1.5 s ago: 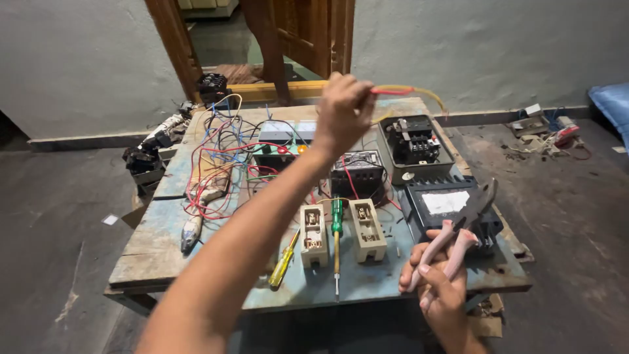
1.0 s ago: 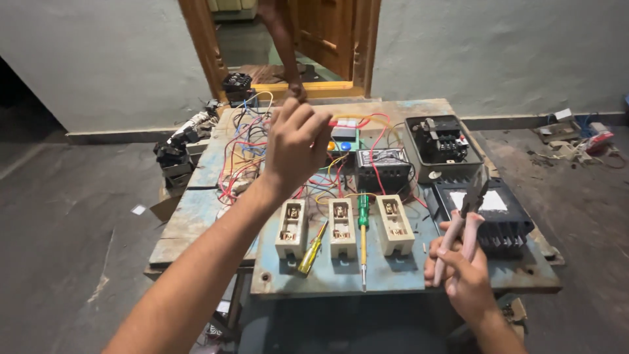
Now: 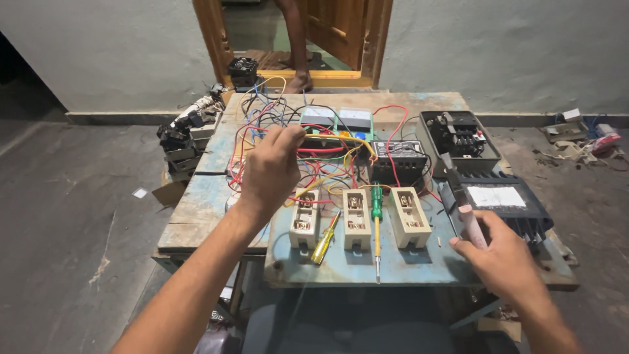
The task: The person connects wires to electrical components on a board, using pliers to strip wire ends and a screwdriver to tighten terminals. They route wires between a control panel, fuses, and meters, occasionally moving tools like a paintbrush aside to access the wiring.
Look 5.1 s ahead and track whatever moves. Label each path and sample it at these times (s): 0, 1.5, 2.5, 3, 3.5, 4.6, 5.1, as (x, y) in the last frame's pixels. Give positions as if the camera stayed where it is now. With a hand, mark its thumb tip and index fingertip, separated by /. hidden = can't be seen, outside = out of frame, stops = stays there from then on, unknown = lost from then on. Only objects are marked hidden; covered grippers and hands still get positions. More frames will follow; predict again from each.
pink-handled pliers: (466, 211) (445, 237) stops
green control panel with meters: (336, 128) (336, 128) (336, 128) (321, 123) (323, 126) (384, 73) (398, 99)
red and yellow wire pair: (326, 143) (303, 157) (302, 139) (304, 159) (297, 160) (314, 101) (334, 132)
left hand: (299, 139)/(302, 131) (279, 143)/(274, 142) (302, 138)/(288, 125) (281, 164)/(296, 142) (287, 159)/(281, 157) (305, 83)/(287, 120) (325, 127)/(312, 132)
right hand: (452, 238)/(468, 220) (416, 180)/(416, 175) (290, 192)/(285, 185) (331, 128)/(332, 108) (329, 146)/(318, 104) (393, 85)/(372, 62) (419, 119)/(406, 98)

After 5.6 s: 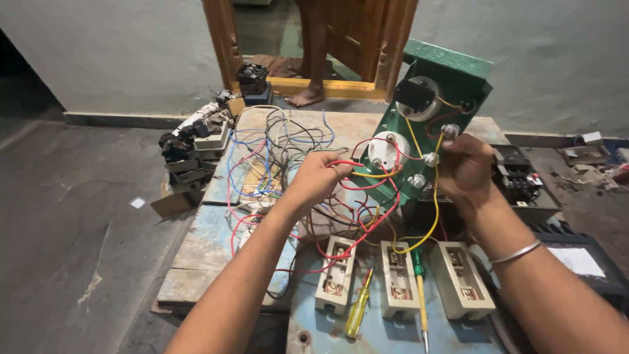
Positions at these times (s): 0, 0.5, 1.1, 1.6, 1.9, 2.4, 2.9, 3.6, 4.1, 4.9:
green control panel with meters: (421, 120) (409, 113) (346, 137) (346, 156) (361, 159) (361, 164) (367, 154) (365, 145) (365, 151) (358, 167)
red and yellow wire pair: (359, 170) (353, 172) (339, 204) (329, 202) (324, 200) (322, 206) (310, 216) (362, 217) (289, 207) (286, 221)
left hand: (351, 168)/(357, 172) (349, 165)/(342, 169) (331, 219)/(324, 194) (307, 207)/(301, 187) (307, 213)/(299, 195) (302, 218)/(300, 207) (304, 218)/(292, 196) (358, 225)/(365, 215) (307, 207)/(313, 200) (279, 170)/(268, 160)
right hand: (451, 144)/(429, 120) (422, 123)/(395, 112) (353, 167)/(341, 108) (354, 188)/(332, 133) (369, 190)/(343, 141) (364, 199)/(345, 146) (373, 180)/(367, 129) (377, 173)/(362, 120) (380, 175)/(356, 128) (377, 196)/(347, 149)

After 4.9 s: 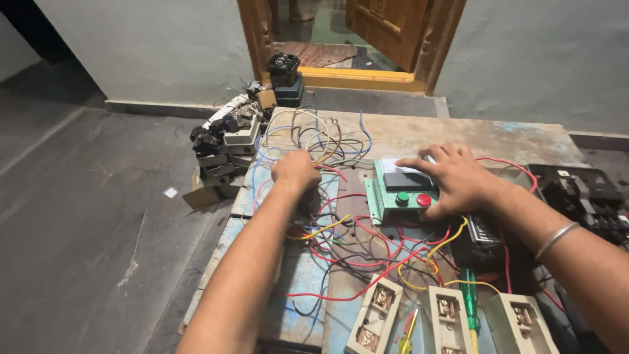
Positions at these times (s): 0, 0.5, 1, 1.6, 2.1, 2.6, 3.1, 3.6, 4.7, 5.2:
bundle of loose coloured wires: (310, 152) (231, 103) outside (139, 158) (139, 199) (147, 203) (177, 167) (148, 143) (152, 143) (203, 150)
long red wire: (339, 298) (339, 298) (339, 298) (339, 298) (259, 247) (310, 167) (334, 89) (270, 131) (304, 245) (304, 245)
short blue wire: (364, 133) (364, 133) (364, 133) (279, 133) (253, 188) (215, 95) hidden hidden hidden hidden
left hand: (315, 176)/(303, 164) (234, 96)/(226, 91) outside (140, 122)/(134, 121) (150, 161)/(147, 161) (171, 155)/(169, 162) (199, 112)/(195, 121) (150, 34)/(179, 82) (157, 83)/(152, 98) (245, 102)/(241, 116)
right hand: (428, 218)/(395, 162) (426, 219)/(393, 163) (432, 200)/(402, 163) (330, 149)/(324, 143) (302, 258)/(293, 231) (307, 124)/(315, 120) outside outside unknown

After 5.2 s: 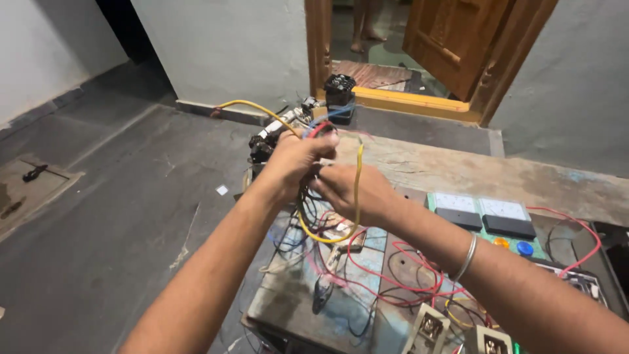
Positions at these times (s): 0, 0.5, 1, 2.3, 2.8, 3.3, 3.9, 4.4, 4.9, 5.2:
bundle of loose coloured wires: (314, 177) (351, 76) (371, 165) (389, 168) stops
long red wire: (378, 270) (378, 270) (410, 272) (466, 239) (504, 162) (401, 201) (334, 267) (320, 242) (392, 249) (315, 252)
left hand: (335, 131)/(328, 142) (373, 65)/(374, 56) (410, 185)/(418, 167) (433, 204)/(434, 201) (482, 128)/(479, 117) (393, 191)/(378, 182) (318, 220)/(290, 178) (432, 251)/(427, 238) (417, 227)/(384, 227) (427, 252)/(418, 236)
right hand: (316, 186)/(326, 185) (419, 197)/(420, 179) (453, 279)/(447, 263) (496, 264)/(499, 252) (500, 249)/(504, 235) (483, 262)/(452, 197) (472, 250)/(445, 188) (475, 259)/(438, 198) (479, 257)/(448, 193) (481, 260)/(482, 246)

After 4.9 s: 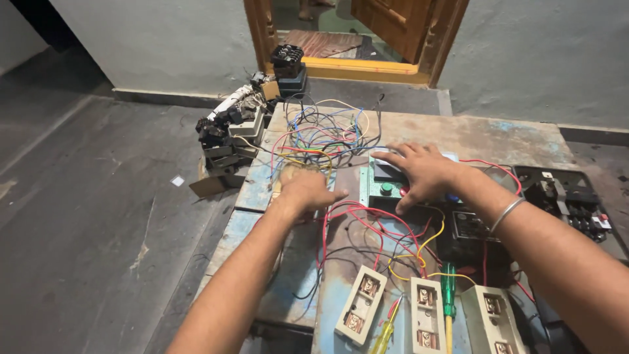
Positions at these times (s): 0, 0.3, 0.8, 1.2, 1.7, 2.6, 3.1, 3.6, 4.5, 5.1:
long red wire: (329, 216) (253, 231) (251, 238) (289, 250) (254, 215) (189, 209) (219, 224) (254, 266) (241, 264) (241, 264)
cream ceramic fuse holder: (428, 317) (428, 317) (420, 320) (415, 323) (414, 322) (431, 323) stops
cream ceramic fuse holder: (495, 322) (495, 322) (495, 322) (495, 322) (495, 322) (495, 322) (495, 322) (495, 322) (509, 340) (518, 344)
short black wire: hidden hidden hidden hidden hidden hidden hidden hidden (610, 210) (536, 282)
left hand: (347, 191)/(319, 196) (358, 214)/(352, 200) (388, 263)/(365, 251) (325, 221)/(323, 214) (230, 217)/(222, 208) (144, 191)/(122, 190) (176, 208)/(177, 197) (239, 247)/(253, 221) (501, 334)/(494, 300) (491, 282)/(493, 271)
right hand: (403, 211)/(372, 154) (399, 213)/(400, 199) (406, 333)/(424, 272) (411, 349)/(413, 274) (411, 346)/(408, 273) (414, 283)/(426, 247) (388, 264)/(391, 249) (438, 269)/(435, 243) (607, 227)/(589, 223) (544, 291)/(542, 282)

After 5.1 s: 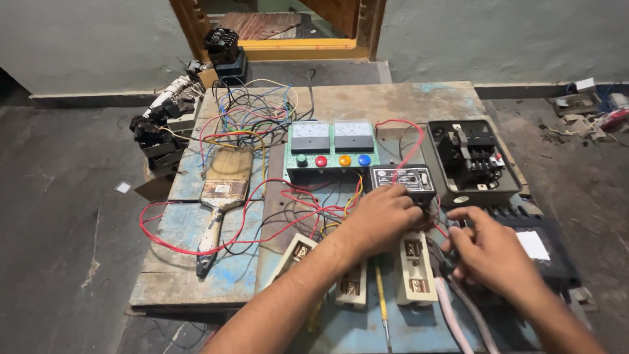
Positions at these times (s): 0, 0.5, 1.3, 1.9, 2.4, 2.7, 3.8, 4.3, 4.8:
short black wire: (447, 224) (429, 218) (434, 226) (448, 209) (465, 211) (457, 221) (452, 206) (458, 207) (455, 211)
left hand: (409, 230)/(409, 220) (397, 214)/(408, 182) (417, 227)/(424, 217) (435, 206)/(440, 210) (450, 218)/(458, 227) (455, 226)/(458, 236) (444, 223)/(448, 208) (439, 224)/(449, 208) (439, 227)/(450, 211)
right hand: (452, 230)/(452, 224) (436, 229)/(448, 234) (438, 230)/(443, 233) (458, 221)/(460, 226) (481, 213)/(476, 196) (468, 225)/(461, 210) (464, 213)/(466, 207) (473, 216)/(471, 199) (472, 213)/(466, 218)

